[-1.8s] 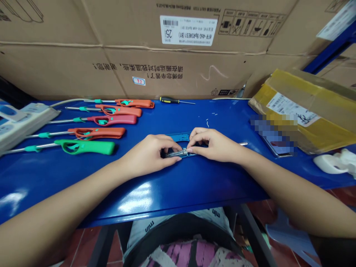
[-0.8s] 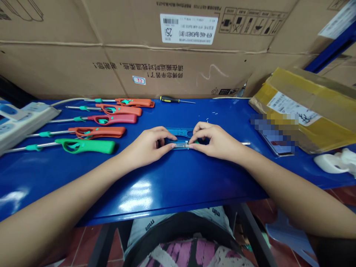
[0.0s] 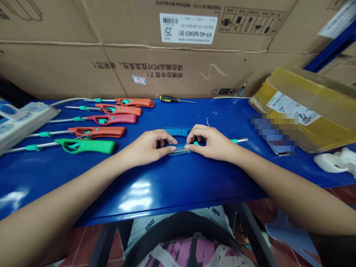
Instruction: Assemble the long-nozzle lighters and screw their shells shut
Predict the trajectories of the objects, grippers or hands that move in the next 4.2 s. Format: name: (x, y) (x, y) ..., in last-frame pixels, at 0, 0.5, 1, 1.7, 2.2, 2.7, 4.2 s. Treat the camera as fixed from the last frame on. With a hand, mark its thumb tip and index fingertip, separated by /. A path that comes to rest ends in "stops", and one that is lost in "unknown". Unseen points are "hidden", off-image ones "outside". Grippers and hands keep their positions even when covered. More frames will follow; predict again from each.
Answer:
left hand: (177, 148)/(178, 145) (180, 154)/(179, 150) (185, 156)/(180, 155) (180, 154)/(181, 149) (182, 155)/(185, 148) (181, 155)/(186, 151) (178, 152)/(182, 147)
right hand: (187, 147)/(188, 146) (188, 142)/(189, 143) (185, 157)/(188, 150) (192, 145)/(193, 144) (193, 150)/(193, 144) (191, 153)/(190, 145) (200, 154)/(198, 149)

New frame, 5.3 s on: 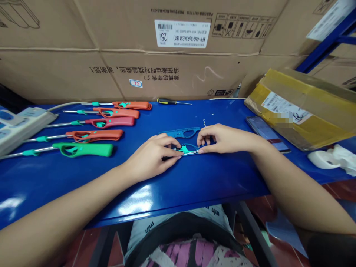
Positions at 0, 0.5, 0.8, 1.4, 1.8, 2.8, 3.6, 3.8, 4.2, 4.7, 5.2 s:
left hand: (179, 157)/(183, 158) (180, 157)/(183, 157) (180, 157)/(184, 156) (179, 156)/(184, 155) (179, 156)/(184, 156) (179, 156)/(186, 154) (179, 158)/(184, 156) (179, 158)/(185, 156) (181, 157)/(184, 156) (180, 155)/(182, 150) (179, 154)/(182, 150)
right hand: (199, 153)/(200, 149) (195, 152)/(196, 148) (196, 151)/(196, 148) (198, 149)/(196, 148) (193, 150)/(193, 146) (192, 152)/(189, 147) (193, 152)/(188, 146) (193, 153)/(189, 147) (190, 152)/(186, 146) (188, 152)/(184, 146) (187, 152)/(182, 145)

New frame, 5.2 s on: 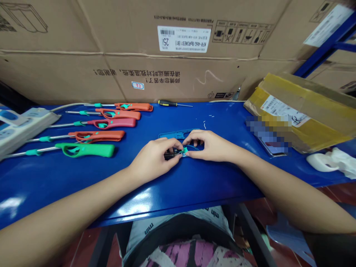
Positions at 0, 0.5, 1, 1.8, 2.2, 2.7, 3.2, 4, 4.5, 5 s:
blue lighter shell cover half: (178, 136) (179, 136) (178, 131) (179, 144) (180, 151) (181, 152) (182, 153) (184, 149) (183, 148) (182, 147)
left hand: (180, 155)/(182, 152) (167, 138)/(166, 130) (163, 126)/(161, 126) (176, 152)/(177, 143) (176, 158)/(178, 150) (176, 160)/(177, 151) (177, 159)/(178, 152) (178, 154)/(183, 144) (181, 155)/(183, 146) (183, 154)/(180, 149)
right hand: (187, 153)/(183, 147) (196, 132)/(193, 129) (193, 128)/(195, 135) (200, 147)/(202, 145) (202, 151)/(201, 152) (201, 152)/(203, 153) (192, 158)/(192, 150) (192, 155)/(189, 150) (191, 155)/(183, 146) (186, 151)/(184, 148)

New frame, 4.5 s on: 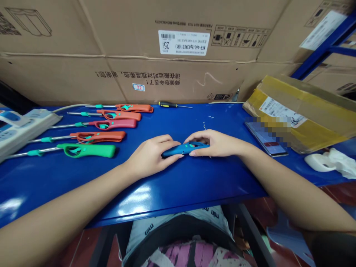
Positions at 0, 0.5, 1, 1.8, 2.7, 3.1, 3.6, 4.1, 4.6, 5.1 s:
blue lighter shell cover half: (183, 148) (182, 147) (182, 147) (182, 145) (181, 146) (181, 147) (180, 148) (180, 148) (180, 142) (175, 139)
left hand: (182, 156)/(183, 146) (183, 154)/(181, 149) (182, 154)/(179, 150) (177, 152)/(177, 148) (178, 152)/(176, 148) (178, 153)/(177, 149) (179, 155)/(180, 148) (178, 155)/(179, 148) (181, 150)/(178, 144) (174, 144)/(170, 135)
right hand: (191, 155)/(184, 146) (186, 151)/(184, 149) (189, 152)/(186, 148) (195, 148)/(195, 145) (194, 149)/(195, 146) (194, 152)/(195, 147) (193, 150)/(194, 150) (192, 150)/(195, 148) (192, 145)/(192, 141) (195, 150)/(191, 136)

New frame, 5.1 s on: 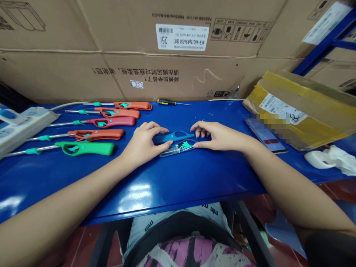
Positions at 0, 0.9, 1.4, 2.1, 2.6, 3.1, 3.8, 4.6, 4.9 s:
blue lighter body with metal nozzle and green trigger: (186, 147) (183, 146) (182, 147) (180, 147) (179, 146) (177, 146) (178, 146) (180, 149) (179, 150)
left hand: (173, 142)/(169, 133) (180, 152)/(181, 147) (181, 152)/(179, 152) (179, 151)/(175, 153) (177, 149)/(174, 151) (175, 148)/(170, 153) (177, 149)/(173, 153) (180, 152)/(176, 154) (180, 155)/(175, 157)
right hand: (194, 147)/(190, 134) (189, 147)/(186, 146) (196, 153)/(186, 144) (196, 149)/(195, 145) (199, 147)/(200, 147) (197, 146)/(196, 146) (194, 145)/(194, 148) (189, 153)/(187, 150) (189, 153)/(185, 152)

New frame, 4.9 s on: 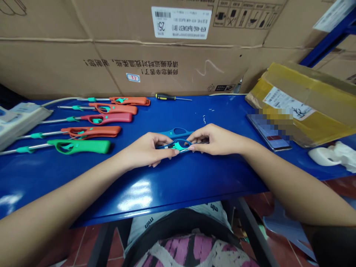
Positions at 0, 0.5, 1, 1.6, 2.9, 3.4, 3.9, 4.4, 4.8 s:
left hand: (180, 153)/(174, 155) (177, 156)/(173, 159) (179, 160)/(175, 161) (179, 161)/(176, 162) (181, 159)/(174, 163) (181, 157)/(174, 162) (181, 159)/(172, 164) (180, 164)/(185, 149) (178, 155)/(183, 142)
right hand: (189, 151)/(185, 149) (189, 152)/(186, 151) (190, 153)/(186, 152) (190, 156)/(187, 156) (190, 153)/(200, 157) (190, 155)/(197, 156) (190, 157)/(196, 159) (190, 154)/(197, 155) (192, 148)/(191, 146)

